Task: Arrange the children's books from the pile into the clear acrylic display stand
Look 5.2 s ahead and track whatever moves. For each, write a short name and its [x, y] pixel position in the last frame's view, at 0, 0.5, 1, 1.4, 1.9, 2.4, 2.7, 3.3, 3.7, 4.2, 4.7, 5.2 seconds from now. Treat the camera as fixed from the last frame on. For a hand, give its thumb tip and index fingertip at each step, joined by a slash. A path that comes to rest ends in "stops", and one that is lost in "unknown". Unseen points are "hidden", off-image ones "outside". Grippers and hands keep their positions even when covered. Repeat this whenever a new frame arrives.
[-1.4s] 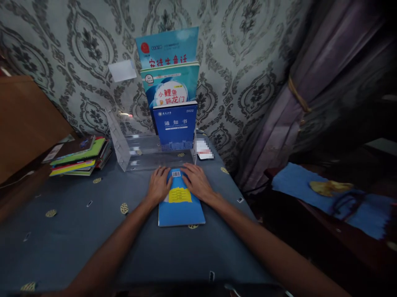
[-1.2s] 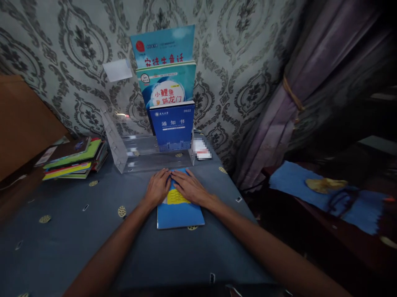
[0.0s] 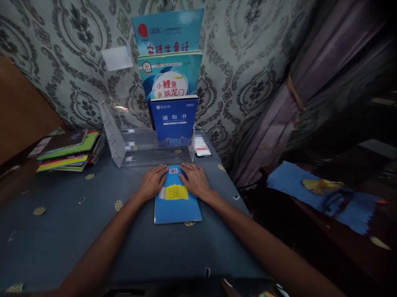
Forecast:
blue book with yellow heart: [176, 193] [176, 193] [176, 192] [174, 194] [175, 193] [174, 193] [175, 192] [175, 192] [176, 192] [174, 221] [175, 269] [170, 275]
left hand: [165, 176]/[170, 169] [153, 173]/[163, 168] [153, 173]/[161, 163] [153, 173]/[161, 164] [156, 173]/[161, 164] [157, 174]/[161, 165] [157, 173]/[161, 166] [188, 214]/[196, 205] [190, 235]/[201, 218] outside/[206, 260] outside outside
right hand: [180, 174]/[178, 167] [181, 173]/[178, 168] [162, 184]/[157, 178] [159, 199]/[152, 193] [157, 223]/[149, 212] [166, 205]/[158, 193] [183, 176]/[178, 170] [184, 173]/[179, 166] [182, 177]/[178, 169] [182, 204]/[177, 189] [187, 258]/[180, 226] [201, 285]/[185, 241]

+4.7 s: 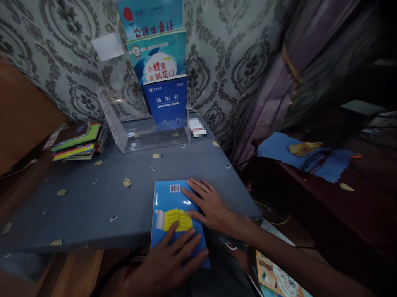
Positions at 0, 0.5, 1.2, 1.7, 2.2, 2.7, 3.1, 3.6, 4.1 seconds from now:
blue book with yellow heart: [177, 220] [172, 215] [176, 163] [176, 170] [176, 170] stops
left hand: [192, 267]/[206, 254] [158, 247]/[177, 225] [176, 137]/[166, 141] [172, 147]/[168, 151] [188, 175]/[188, 162] [188, 174]/[188, 162] [184, 173]/[188, 168] [176, 167]/[180, 162] [157, 158]/[157, 145]
right hand: [186, 212]/[180, 191] [197, 225]/[184, 199] [191, 177]/[191, 177] [187, 174]/[187, 167] [186, 173]/[188, 167] [194, 170]/[192, 167] [180, 159]/[172, 158] [183, 157]/[176, 154] [166, 161]/[156, 156]

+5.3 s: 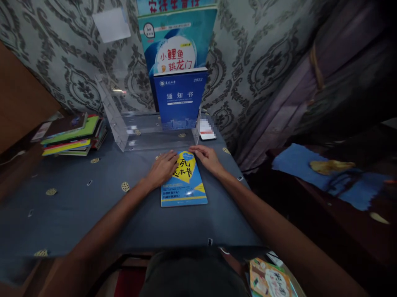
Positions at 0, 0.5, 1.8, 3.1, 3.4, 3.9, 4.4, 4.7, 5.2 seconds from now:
left hand: [176, 163]/[179, 156] [194, 180]/[201, 173] [190, 207]/[205, 204] [158, 212]/[172, 210] [159, 211]/[174, 208] [159, 210]/[174, 206] [160, 211]/[175, 206] [160, 209]/[174, 206] [168, 178]/[164, 162]
right hand: [192, 150]/[188, 148] [192, 151]/[187, 149] [192, 155]/[185, 150] [148, 197]/[144, 177] [153, 189]/[153, 170] [169, 167]/[174, 153] [177, 176]/[183, 160] [180, 189]/[184, 169] [180, 189]/[183, 169]

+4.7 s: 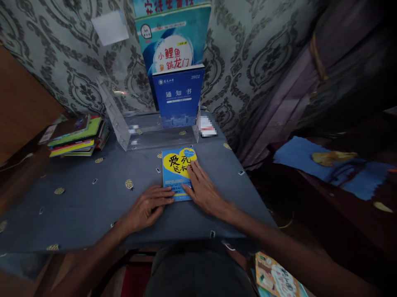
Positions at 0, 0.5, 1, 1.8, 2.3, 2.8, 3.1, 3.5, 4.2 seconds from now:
blue book with yellow heart: [182, 174] [182, 174] [183, 172] [181, 169] [181, 159] [178, 146] [179, 146] [179, 146] [180, 138]
left hand: [163, 204]/[177, 201] [170, 174]/[166, 160] [170, 164]/[166, 159] [177, 166]/[166, 153] [173, 156]/[163, 143] [172, 144]/[162, 132] [172, 144]/[165, 137] [170, 147]/[167, 140] [169, 143]/[167, 131]
right hand: [182, 185]/[185, 166] [182, 185]/[184, 166] [183, 184]/[184, 165] [189, 177]/[202, 154] [190, 161]/[190, 155] [187, 147]/[188, 142] [188, 148]/[188, 145] [188, 149]/[189, 147] [191, 142]/[190, 138]

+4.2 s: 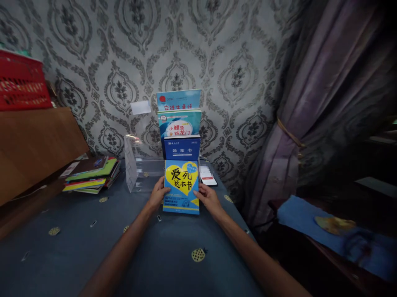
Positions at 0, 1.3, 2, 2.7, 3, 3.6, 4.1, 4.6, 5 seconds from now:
blue book with yellow heart: [182, 186] [182, 143] [186, 148] [183, 155] [183, 156] [184, 156] [185, 156] [187, 156] [188, 156]
left hand: [172, 190]/[171, 178] [174, 150]/[170, 140] [174, 153]/[172, 145] [171, 160]/[169, 149] [170, 160]/[168, 148] [168, 159]/[167, 147] [166, 158]/[168, 149] stops
right hand: [191, 192]/[191, 187] [193, 149]/[193, 143] [196, 152]/[195, 148] [197, 157]/[196, 152] [198, 155]/[197, 149] [197, 156]/[195, 148] [197, 158]/[196, 161] [197, 157]/[196, 156] [197, 157]/[197, 155]

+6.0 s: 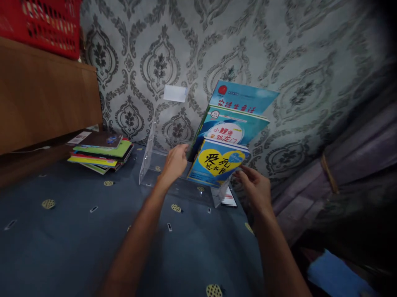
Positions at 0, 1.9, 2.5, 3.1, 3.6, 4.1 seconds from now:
left hand: [182, 153]/[191, 147] [192, 161]/[198, 148] [151, 172]/[157, 166] [138, 171]/[147, 166] [119, 146]/[117, 140] [115, 148]/[115, 143]

